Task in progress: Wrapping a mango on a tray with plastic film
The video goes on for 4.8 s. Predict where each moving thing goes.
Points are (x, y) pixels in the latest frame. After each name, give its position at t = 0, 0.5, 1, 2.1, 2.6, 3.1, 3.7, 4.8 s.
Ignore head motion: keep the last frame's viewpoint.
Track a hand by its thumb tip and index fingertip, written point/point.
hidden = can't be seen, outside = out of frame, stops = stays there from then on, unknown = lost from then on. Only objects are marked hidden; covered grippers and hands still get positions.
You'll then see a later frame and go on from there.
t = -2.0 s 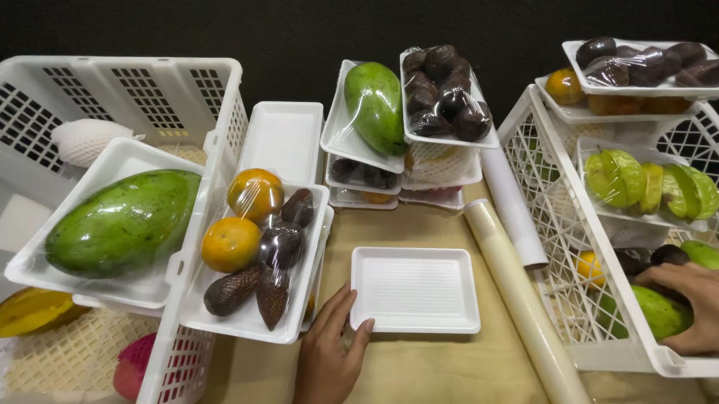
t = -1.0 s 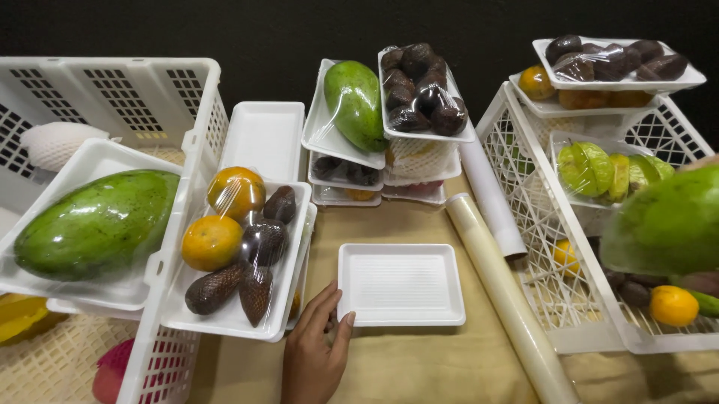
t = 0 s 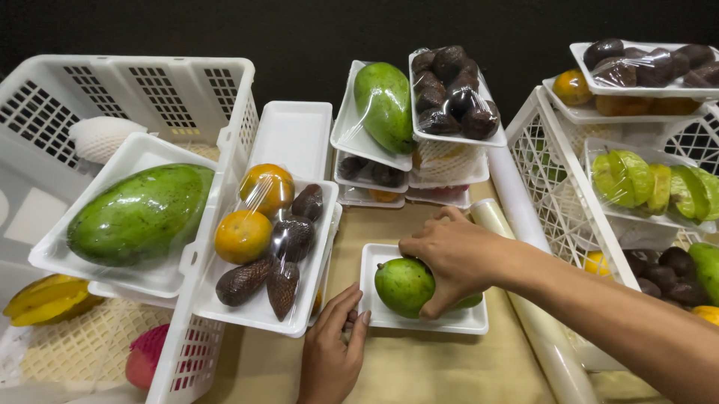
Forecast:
green mango: (420, 287) (418, 272) (419, 264) (412, 265) (417, 267) (408, 274) (429, 280) (429, 280)
roll of plastic film: (535, 309) (535, 309) (535, 309) (535, 309) (535, 309) (535, 309) (535, 309) (539, 292)
right hand: (427, 317)/(417, 265) (426, 310)/(410, 245) (435, 311)/(430, 243) (409, 303)/(420, 245) (415, 313)/(426, 248) (410, 321)/(415, 254) (478, 287)/(485, 288) (530, 318)/(562, 269)

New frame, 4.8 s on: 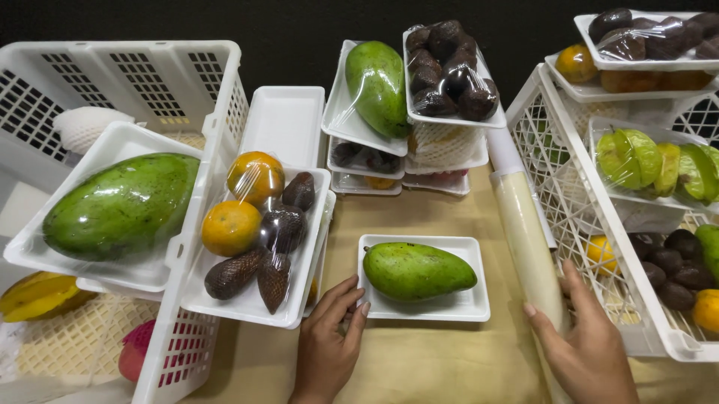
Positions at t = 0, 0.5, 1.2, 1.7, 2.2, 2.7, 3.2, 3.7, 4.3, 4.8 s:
roll of plastic film: (540, 287) (516, 312) (477, 280) (469, 256) (477, 273) (481, 278) (485, 278) (437, 271) (435, 298) (427, 297)
left hand: (364, 308)/(365, 293) (381, 327)/(375, 308) (422, 197)/(421, 197) (401, 167)/(404, 175) (436, 224)/(435, 214) (419, 223)/(423, 227) (411, 237)/(407, 229) (476, 302)/(450, 270) (442, 305)/(444, 262) (431, 300)/(439, 257)
right hand: (532, 310)/(565, 259) (560, 362)/(483, 343) (509, 287)/(450, 271) (484, 264)/(455, 236) (495, 275)/(456, 247) (493, 281)/(467, 253) (474, 288)/(487, 243) (443, 330)/(464, 264) (476, 271)/(460, 257) (468, 244)/(459, 263)

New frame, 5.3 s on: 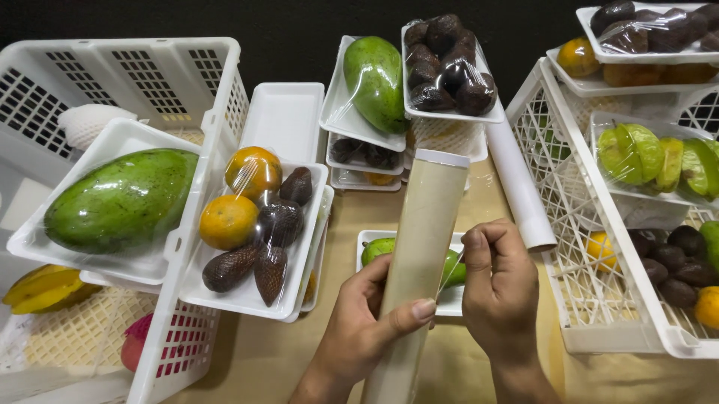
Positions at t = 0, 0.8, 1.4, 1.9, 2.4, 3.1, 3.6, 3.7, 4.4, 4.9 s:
roll of plastic film: (411, 286) (422, 278) (405, 277) (426, 274) (409, 280) (418, 281) (427, 288) (423, 283) stops
left hand: (430, 305)/(431, 265) (446, 312)/(418, 246) (419, 282)/(407, 248) (455, 308)/(412, 240) (431, 307)/(404, 250) (440, 311)/(412, 254) (457, 317)/(413, 247) (453, 317)/(413, 250) (441, 312)/(411, 252) (440, 316)/(411, 256)
right hand: (475, 233)/(467, 251) (446, 276)/(433, 285) (454, 299)/(446, 287) (443, 314)/(441, 317) (452, 321)/(448, 322) (442, 330)/(437, 316) (442, 321)/(446, 330) (445, 318)/(447, 329) (441, 317)/(435, 318) (437, 318)/(431, 319)

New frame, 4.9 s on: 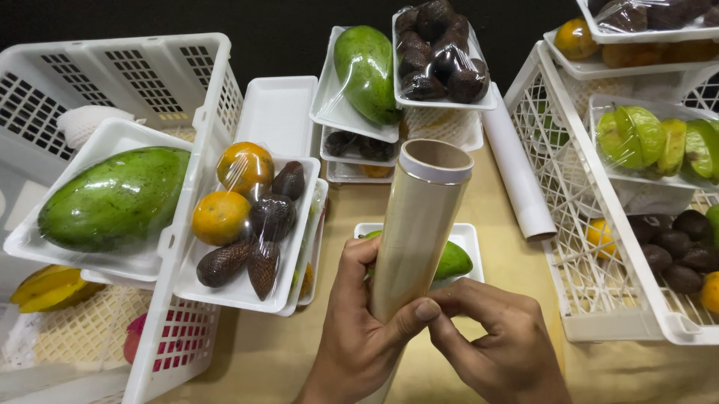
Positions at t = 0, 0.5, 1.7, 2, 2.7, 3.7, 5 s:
left hand: (426, 305)/(401, 246) (435, 307)/(401, 241) (414, 306)/(400, 255) (413, 309)/(399, 256) (426, 323)/(399, 249) (428, 315)/(405, 246) (408, 288)/(393, 251)
right hand: (429, 307)/(423, 309) (438, 316)/(432, 317) (421, 317)/(418, 313) (424, 320)/(418, 312) (431, 325)/(423, 314) (431, 321)/(423, 311) (422, 311)/(412, 295)

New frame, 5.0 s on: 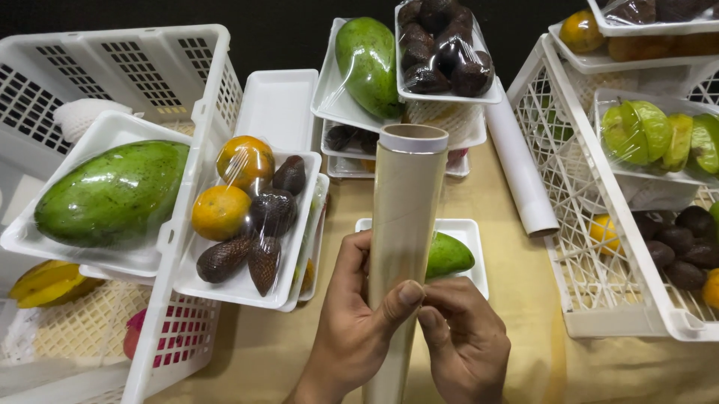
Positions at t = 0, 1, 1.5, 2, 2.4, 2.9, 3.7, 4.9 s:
roll of plastic film: (397, 267) (399, 275) (391, 271) (394, 275) (388, 274) (403, 276) (394, 278) (404, 284)
left hand: (413, 286)/(397, 248) (416, 284)/(400, 249) (412, 284)/(392, 245) (413, 286)/(395, 249) (399, 275)/(390, 252) (423, 299)/(402, 248) (406, 298)/(395, 264) (421, 309)/(405, 260)
right hand: (426, 309)/(416, 292) (431, 299)/(419, 286) (423, 306)/(413, 293) (419, 302)/(419, 309) (431, 303)/(422, 307) (430, 303)/(428, 299) (432, 323)/(426, 319) (424, 323)/(421, 323)

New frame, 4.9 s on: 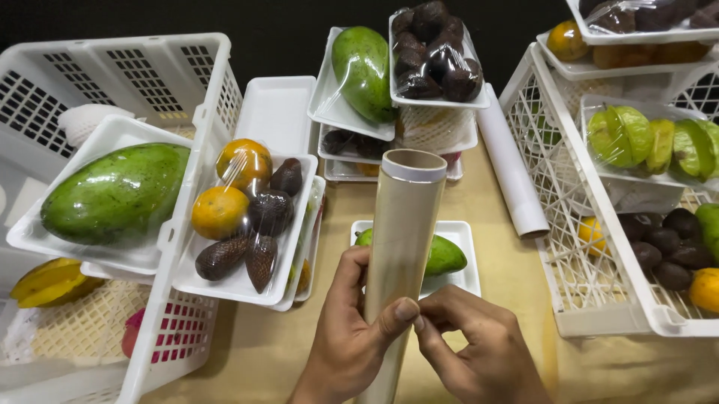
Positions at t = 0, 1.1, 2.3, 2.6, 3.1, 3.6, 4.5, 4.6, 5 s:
roll of plastic film: (394, 281) (380, 273) (407, 230) (434, 228) (398, 212) (376, 236) (432, 294) (446, 286) (460, 290)
left hand: (409, 304)/(396, 259) (381, 274)/(383, 251) (431, 279)/(380, 190) (445, 271)/(412, 193) (427, 249)/(360, 154) (401, 229)/(356, 164) (385, 299)/(399, 265) (383, 286)/(407, 264) (369, 247)/(393, 235)
right hand: (414, 320)/(412, 320) (425, 308)/(409, 307) (416, 280)/(445, 249) (401, 288)/(411, 268) (408, 285)/(433, 258) (425, 290)/(413, 287) (466, 361)/(437, 300) (494, 354)/(444, 306) (504, 342)/(454, 322)

